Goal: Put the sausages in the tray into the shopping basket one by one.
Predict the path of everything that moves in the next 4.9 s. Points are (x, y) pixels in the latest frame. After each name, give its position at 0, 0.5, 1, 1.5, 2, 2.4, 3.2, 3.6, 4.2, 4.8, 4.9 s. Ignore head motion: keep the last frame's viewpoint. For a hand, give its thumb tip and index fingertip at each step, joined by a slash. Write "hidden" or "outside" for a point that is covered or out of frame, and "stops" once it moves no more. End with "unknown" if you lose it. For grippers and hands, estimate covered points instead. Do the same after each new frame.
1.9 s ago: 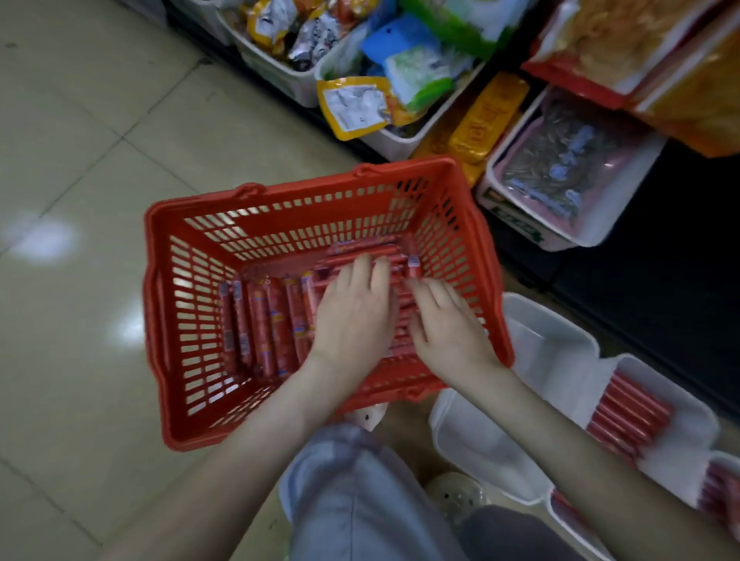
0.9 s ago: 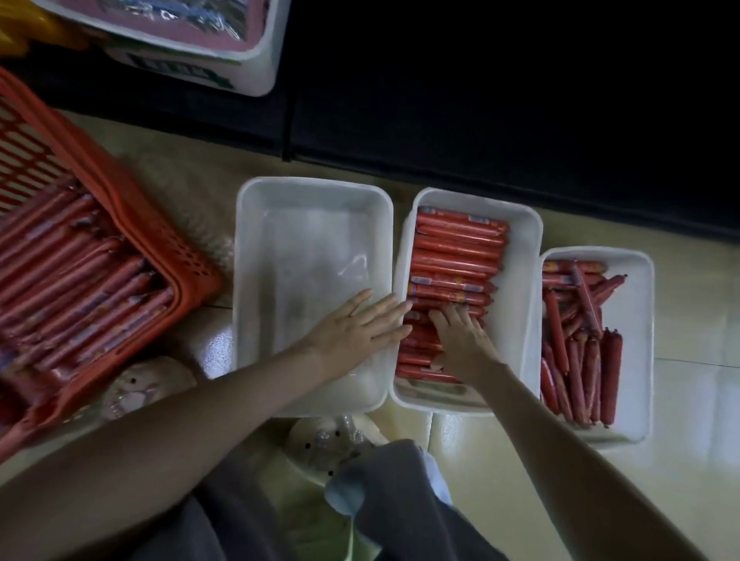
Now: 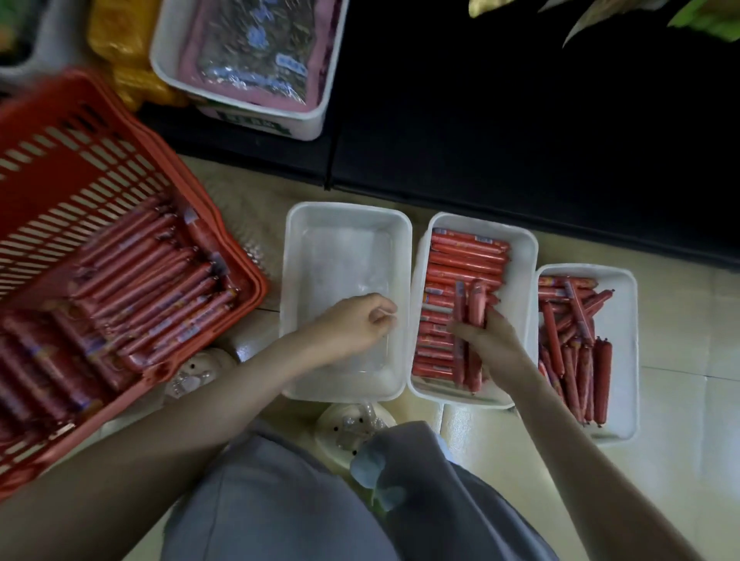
bunch of three red sausages: (469, 335) (178, 333) outside outside outside (29, 261) outside outside hidden hidden hidden
left hand: (397, 316)/(399, 310) (281, 334)/(295, 323) outside outside outside (59, 320)/(56, 290) (18, 376)/outside outside (38, 311)/(32, 280) (379, 312)/(397, 279) (387, 331)/(398, 311)
right hand: (449, 322)/(451, 311) (243, 240)/(217, 220) outside outside (27, 343)/(30, 333) (51, 266)/(87, 232) (57, 323)/(55, 300) outside (41, 298)/(24, 257) (452, 327)/(453, 294) (462, 344)/(462, 311)

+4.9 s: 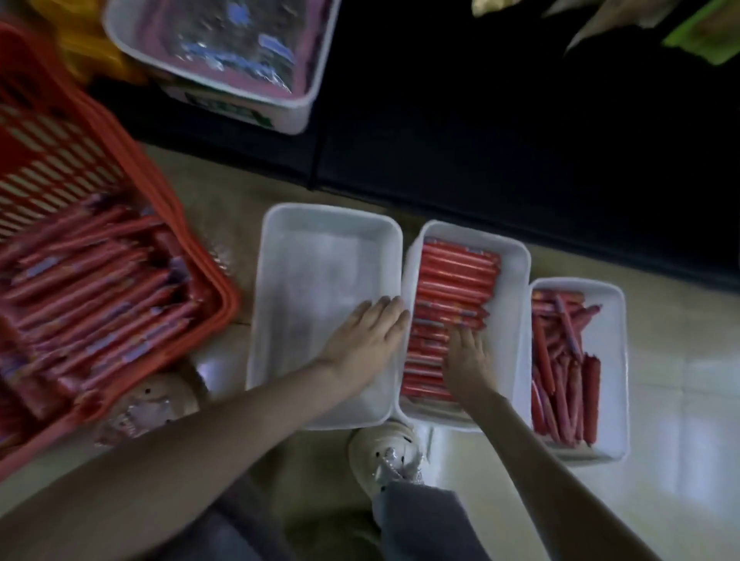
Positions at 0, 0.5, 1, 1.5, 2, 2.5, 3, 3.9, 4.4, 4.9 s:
pair of red sausages: (445, 332) (441, 341) (484, 330) outside outside outside outside outside outside outside
left hand: (373, 345)/(384, 322) (377, 350)/(404, 316) (457, 355)/(451, 339) (117, 361)/(122, 328) outside outside outside outside outside outside
right hand: (452, 358)/(451, 321) (430, 365)/(430, 341) (437, 321)/(429, 312) (58, 320)/(64, 286) outside outside outside outside outside outside

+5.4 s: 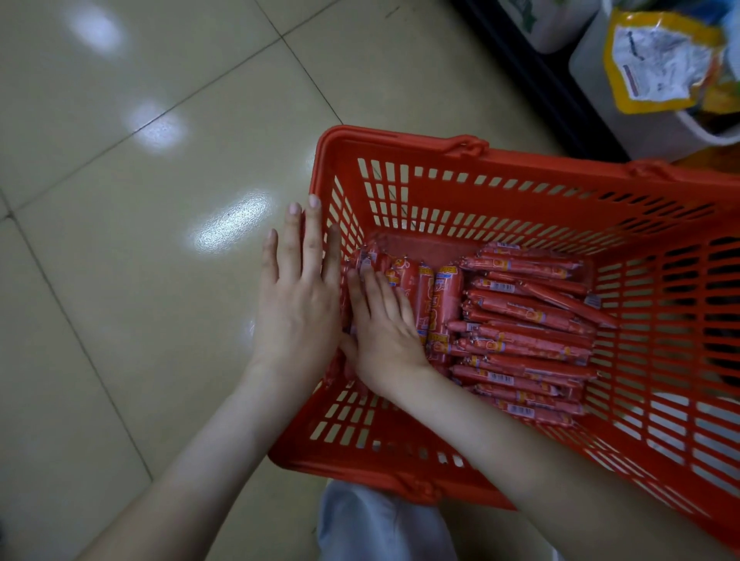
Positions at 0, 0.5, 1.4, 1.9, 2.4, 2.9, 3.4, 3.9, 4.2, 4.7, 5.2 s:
bunch of three red sausages: outside outside outside outside outside outside outside outside (623, 323) (527, 340) (522, 341)
pair of red sausages: hidden hidden outside outside outside outside outside outside (645, 324) (508, 377) (516, 391)
left hand: (334, 279)/(323, 221) (713, 450)/(711, 384) outside outside outside outside outside outside (627, 394)/(560, 366) (507, 334)/(516, 279) (524, 309)/(518, 272)
right hand: (337, 322)/(356, 262) outside outside outside outside outside outside outside (594, 332)/(603, 293) (513, 352)/(536, 268) (547, 349)/(548, 273)

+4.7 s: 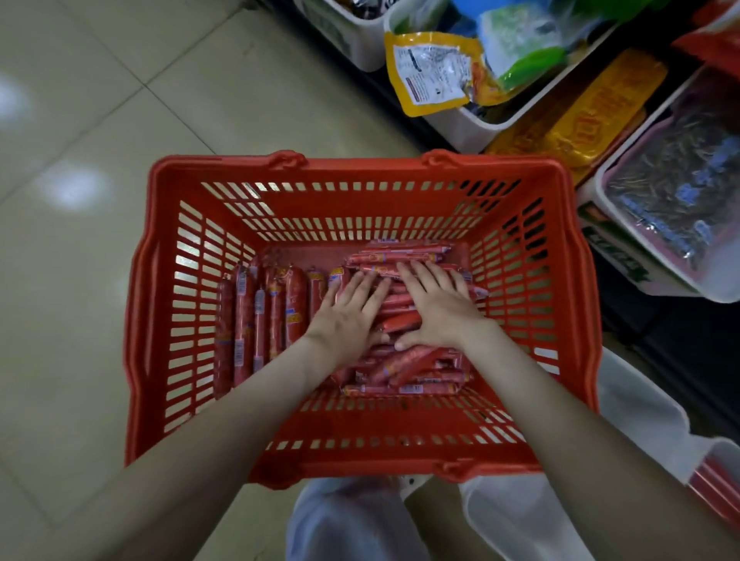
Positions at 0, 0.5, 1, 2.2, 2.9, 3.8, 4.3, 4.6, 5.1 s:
pair of red sausages: (407, 361) (419, 372) (419, 372) hidden hidden hidden hidden hidden hidden
pair of red sausages: hidden hidden hidden (666, 530) (683, 531) (688, 511) outside (588, 450) (275, 314)
pair of red sausages: hidden hidden hidden (692, 511) (610, 534) outside outside (612, 443) (315, 321)
left hand: (385, 323)/(384, 271) (392, 296)/(387, 264) (453, 327)/(445, 287) (643, 520)/(654, 500) (697, 558)/(689, 540) (687, 551)/(687, 515) outside (598, 517)/(606, 511) (278, 348)/(271, 352)
right hand: (395, 337)/(402, 257) (423, 328)/(409, 260) (473, 323)/(471, 277) (652, 539)/(652, 528) (619, 554)/(640, 523) (708, 560)/(695, 548) outside (562, 460)/(529, 397) (256, 335)/(278, 317)

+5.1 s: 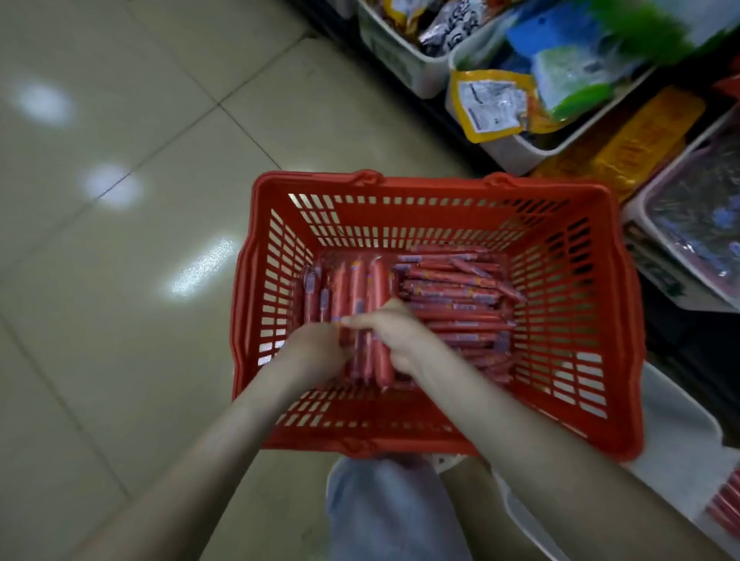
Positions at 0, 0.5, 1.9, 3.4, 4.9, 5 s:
pair of red sausages: (347, 312) (329, 312) hidden hidden hidden hidden
pair of red sausages: (377, 320) (350, 320) hidden hidden hidden hidden
bunch of red sausages: outside outside outside outside (677, 320) (522, 281)
left hand: (348, 342)/(338, 346) (316, 325)/(307, 296) (432, 313)/(422, 280) outside/(734, 553) (600, 370)/(601, 355) (501, 325)/(499, 300)
right hand: (333, 329)/(346, 315) (322, 326)/(343, 305) (444, 311)/(437, 281) outside/(723, 536) (684, 264)/(659, 257) (544, 276)/(531, 254)

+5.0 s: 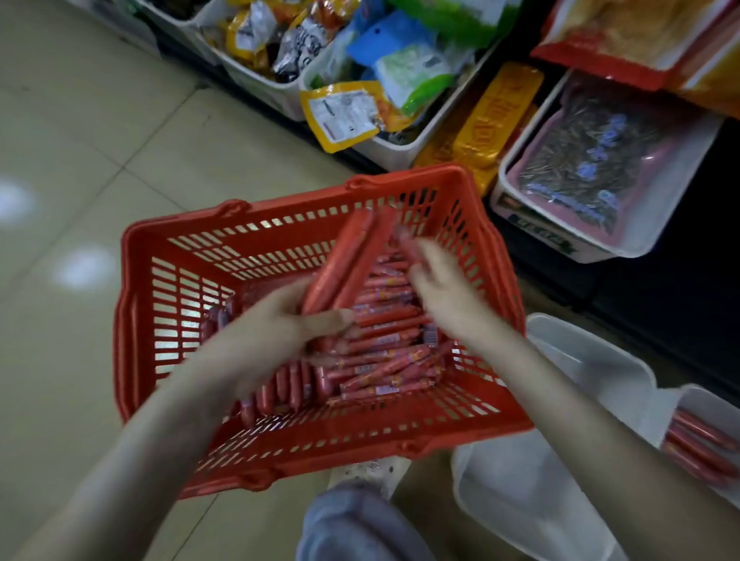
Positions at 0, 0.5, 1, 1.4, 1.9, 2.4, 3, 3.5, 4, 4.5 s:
bunch of red sausages: (347, 272) (309, 307) (275, 346) (260, 345) (298, 358) hidden hidden hidden hidden hidden
single red sausage: hidden hidden hidden hidden hidden (653, 513) (702, 467) (632, 434) (629, 436) (673, 448)
bunch of three red sausages: (701, 446) (701, 446) (701, 446) (701, 446) (701, 446) (701, 446) (701, 446) (701, 446) (684, 463) outside
left hand: (353, 319)/(354, 295) (324, 343)/(324, 318) (270, 353)/(258, 347) (247, 366)/(241, 321) (432, 315)/(421, 272) (617, 482)/(648, 455) (702, 477)/(688, 459) (626, 423)/(625, 421) (637, 430)/(624, 421) (693, 452)/(685, 440)
right hand: (414, 260)/(399, 242) (332, 322)/(327, 316) (274, 338)/(278, 328) (256, 354)/(245, 300) (454, 310)/(446, 256) (687, 541)/(691, 499) (720, 501)/(725, 483) (676, 463)/(699, 417) (656, 461)/(672, 439) outside

